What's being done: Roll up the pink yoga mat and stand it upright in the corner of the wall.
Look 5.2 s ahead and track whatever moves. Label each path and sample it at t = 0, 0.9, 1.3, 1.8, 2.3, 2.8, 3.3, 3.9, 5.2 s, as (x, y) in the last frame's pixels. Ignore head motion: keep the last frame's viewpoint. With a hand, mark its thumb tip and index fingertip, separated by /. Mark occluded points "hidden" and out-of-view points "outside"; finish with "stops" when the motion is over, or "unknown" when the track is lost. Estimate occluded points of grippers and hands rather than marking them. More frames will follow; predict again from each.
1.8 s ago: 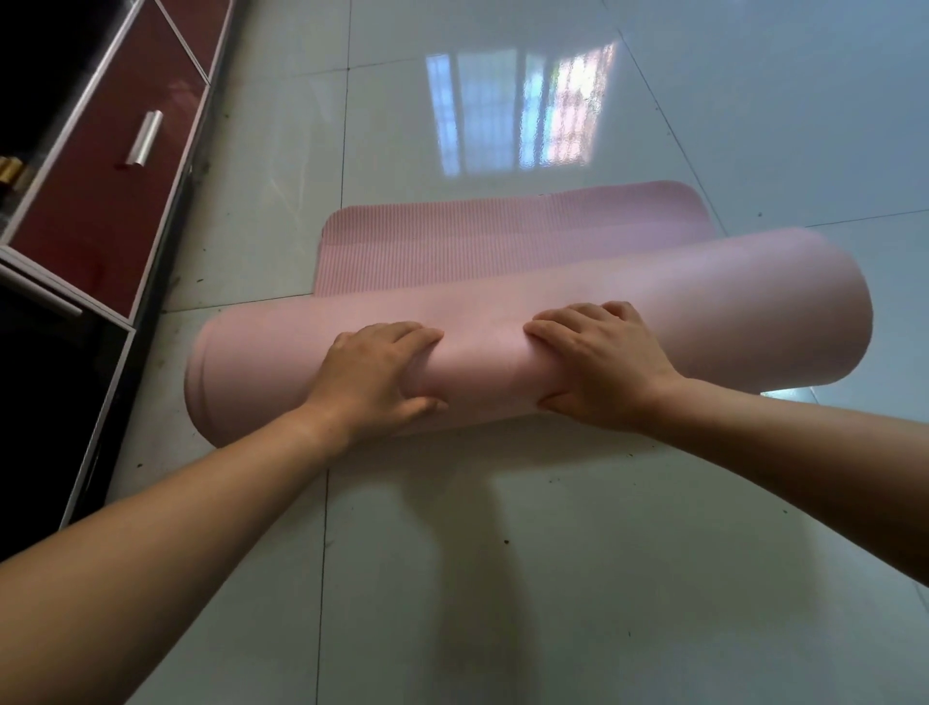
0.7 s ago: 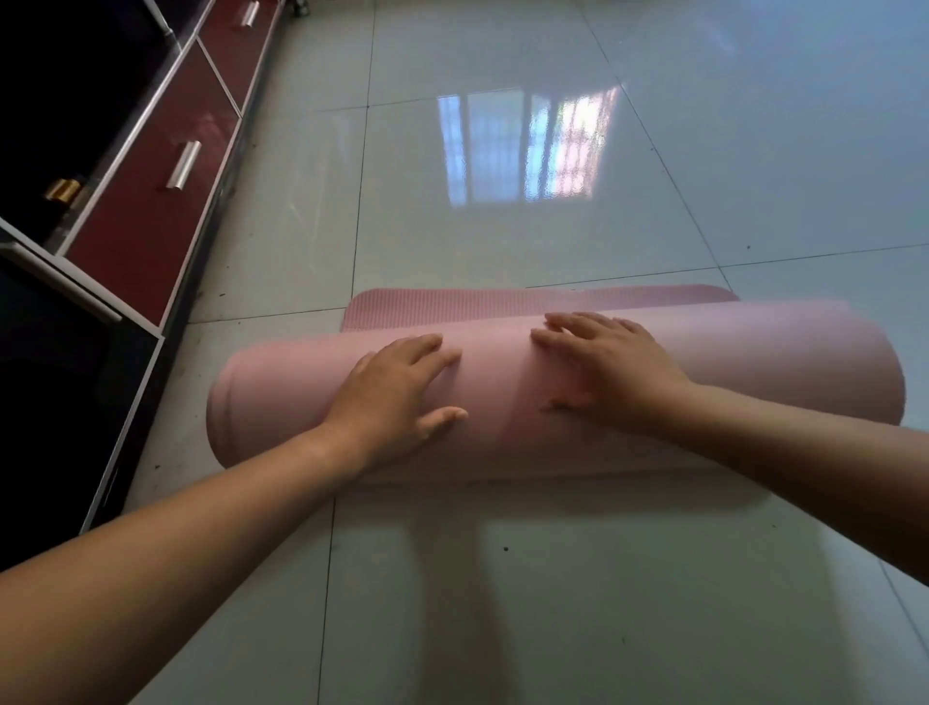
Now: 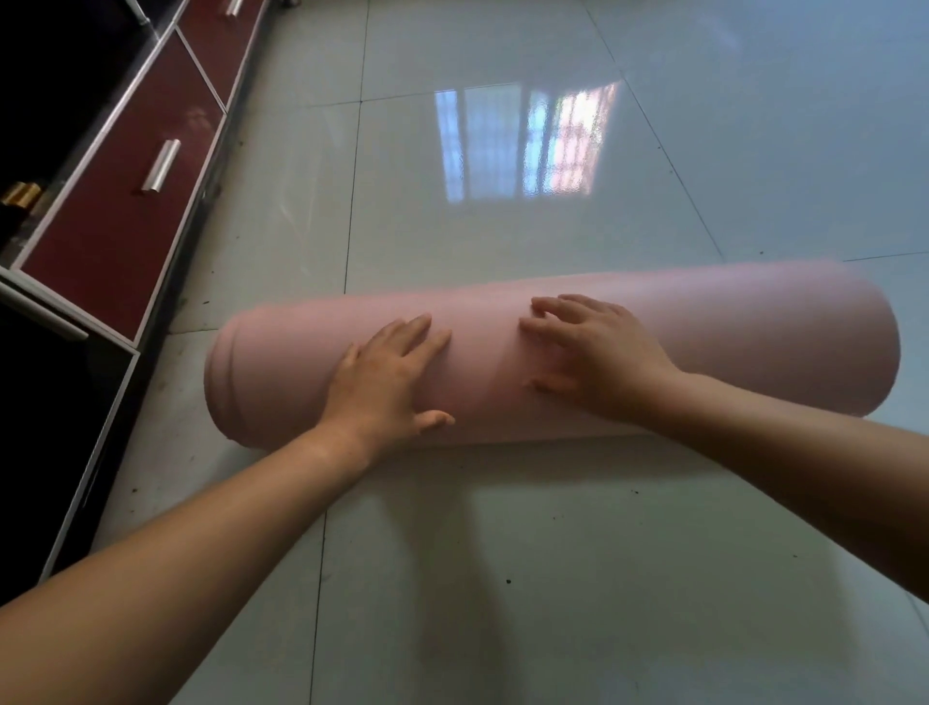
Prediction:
pink yoga mat: (549, 356) (555, 365) (547, 351) (542, 350) (509, 354) (501, 296) hidden hidden hidden
left hand: (454, 414)/(446, 320) (452, 417)/(446, 350) (423, 378)/(414, 313) (302, 378)/(280, 327) (267, 378)/(230, 355) (231, 304)/(163, 257) unknown
right hand: (522, 381)/(515, 310) (522, 421)/(512, 360) (470, 407)/(453, 318) (391, 401)/(369, 312) (390, 403)/(370, 315) (392, 342)/(386, 247) unknown

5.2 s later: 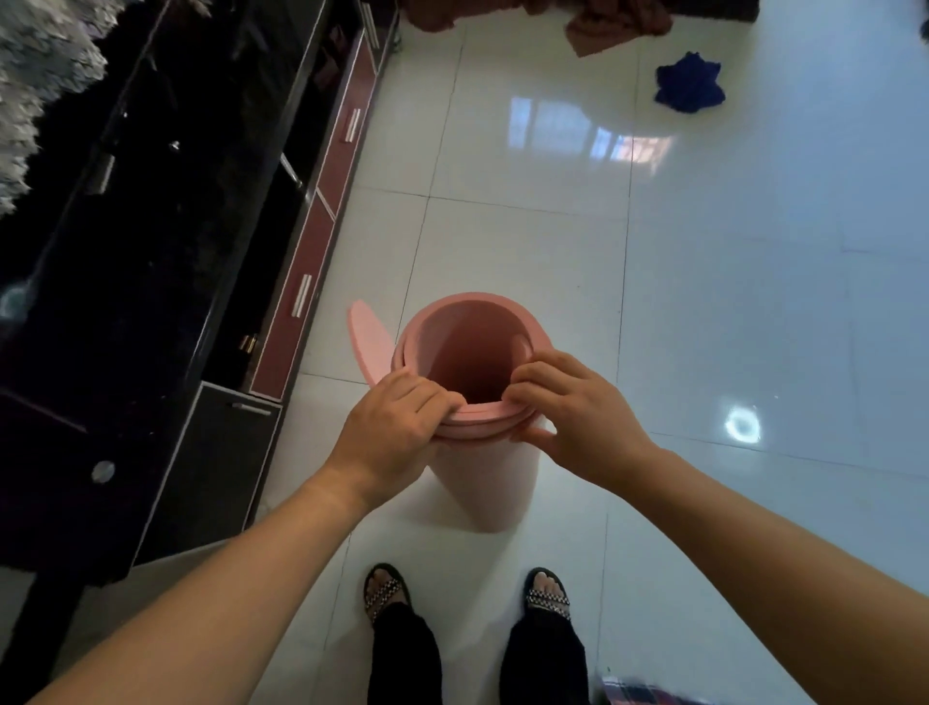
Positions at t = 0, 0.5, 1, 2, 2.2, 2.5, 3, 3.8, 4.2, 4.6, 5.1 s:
pink yoga mat: (476, 422) (386, 397) outside outside outside outside outside outside outside outside outside
left hand: (436, 438)/(457, 404) (251, 593)/(244, 531) unknown
right hand: (511, 436)/(507, 399) (443, 533)/(394, 435) unknown

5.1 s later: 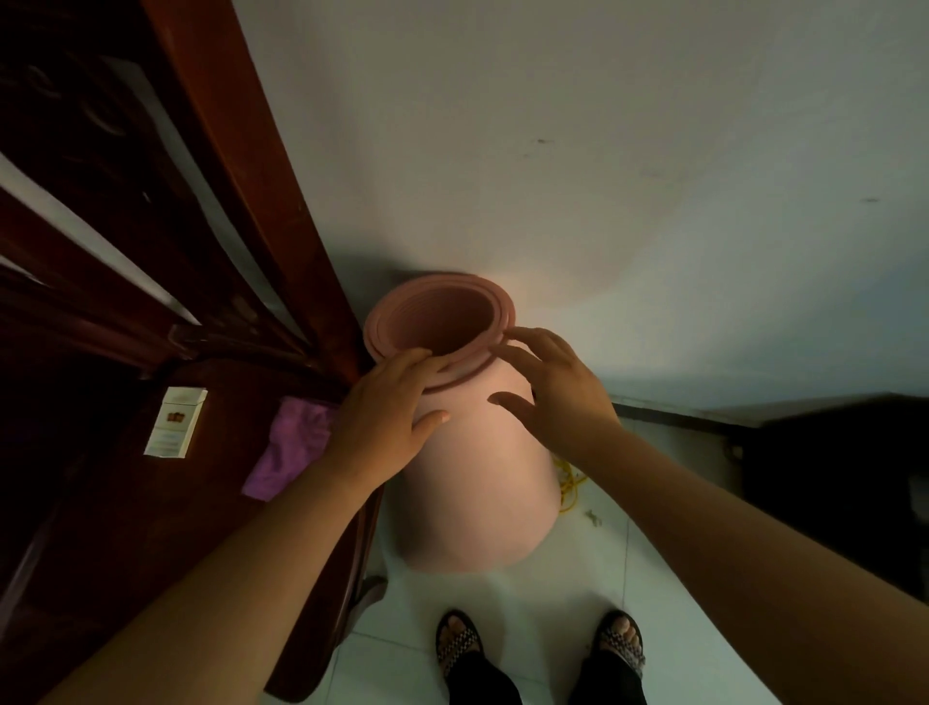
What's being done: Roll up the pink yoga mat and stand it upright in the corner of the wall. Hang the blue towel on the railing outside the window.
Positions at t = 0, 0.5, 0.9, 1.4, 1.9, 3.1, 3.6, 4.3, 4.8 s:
pink yoga mat: (464, 429) (467, 457) (467, 457) (467, 457) (467, 457) hidden hidden hidden hidden
left hand: (448, 412)/(443, 356) (455, 427)/(452, 363) (533, 584)/(526, 417) unknown
right hand: (492, 399)/(494, 344) (489, 416)/(500, 351) (667, 633)/(696, 439) unknown

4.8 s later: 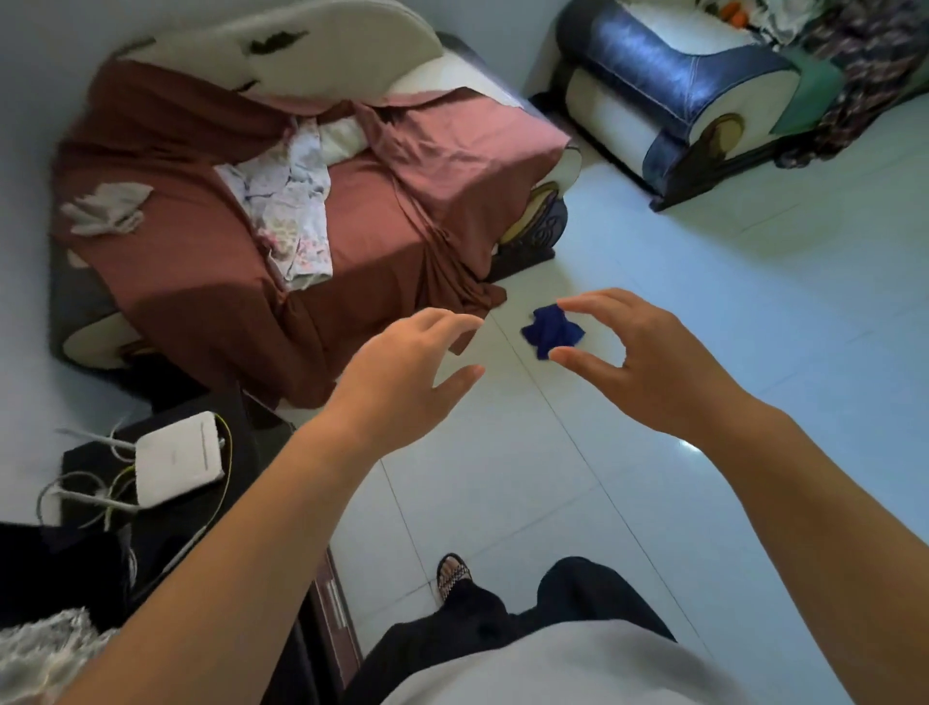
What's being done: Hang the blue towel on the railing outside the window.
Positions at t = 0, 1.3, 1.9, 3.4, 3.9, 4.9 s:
blue towel: (552, 331) (552, 331) (552, 331) (575, 281) (640, 138) (634, 23)
left hand: (484, 365)/(482, 314) (569, 196)/(568, 189) (551, 302)/(552, 295) (556, 259)/(557, 251) (618, 94)/(617, 84) outside
right hand: (553, 354)/(552, 302) (597, 190)/(602, 185) (560, 302)/(564, 296) (580, 267)/(579, 256) (654, 106)/(658, 87) outside

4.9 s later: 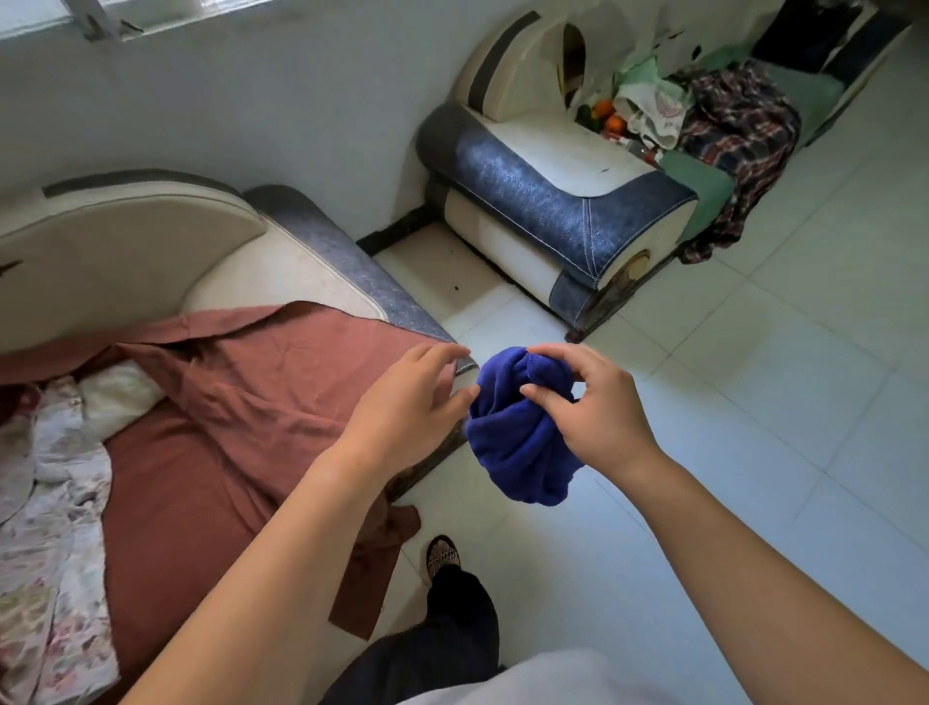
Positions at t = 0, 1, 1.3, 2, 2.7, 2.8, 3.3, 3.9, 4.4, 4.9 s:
blue towel: (523, 426) (525, 93) (549, 27) outside outside outside outside outside outside outside
left hand: (474, 386)/(469, 347) (487, 116)/(479, 101) (506, 68)/(496, 58) outside outside outside outside outside outside outside
right hand: (524, 386)/(524, 354) (525, 105)/(521, 80) (539, 46)/(533, 24) outside outside outside outside outside outside outside

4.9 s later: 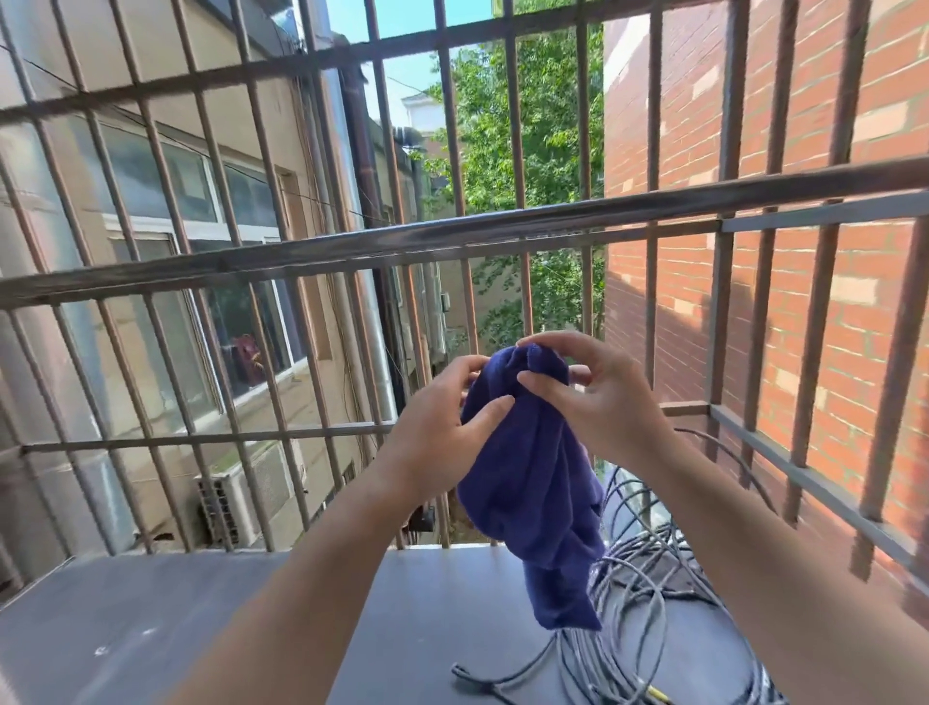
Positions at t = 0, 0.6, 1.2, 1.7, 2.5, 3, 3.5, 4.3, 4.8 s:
blue towel: (533, 472) (503, 508) (523, 484) (535, 408) (516, 274) (525, 250) (563, 290) (572, 277) (578, 257)
left hand: (510, 396)/(508, 364) (480, 362)/(494, 345) (513, 415)/(504, 378) (484, 280)/(498, 262) (499, 109)/(509, 101) (467, 173)/(469, 144) (495, 196)/(503, 166) (518, 158)/(520, 152) (505, 146)/(528, 135)
right hand: (521, 376)/(515, 345) (521, 375)/(514, 341) (517, 332)/(513, 313) (553, 278)/(558, 249) (510, 127)/(516, 87) (540, 88)/(541, 61) (554, 181)/(564, 177) (541, 181)/(548, 186) (563, 129)/(570, 131)

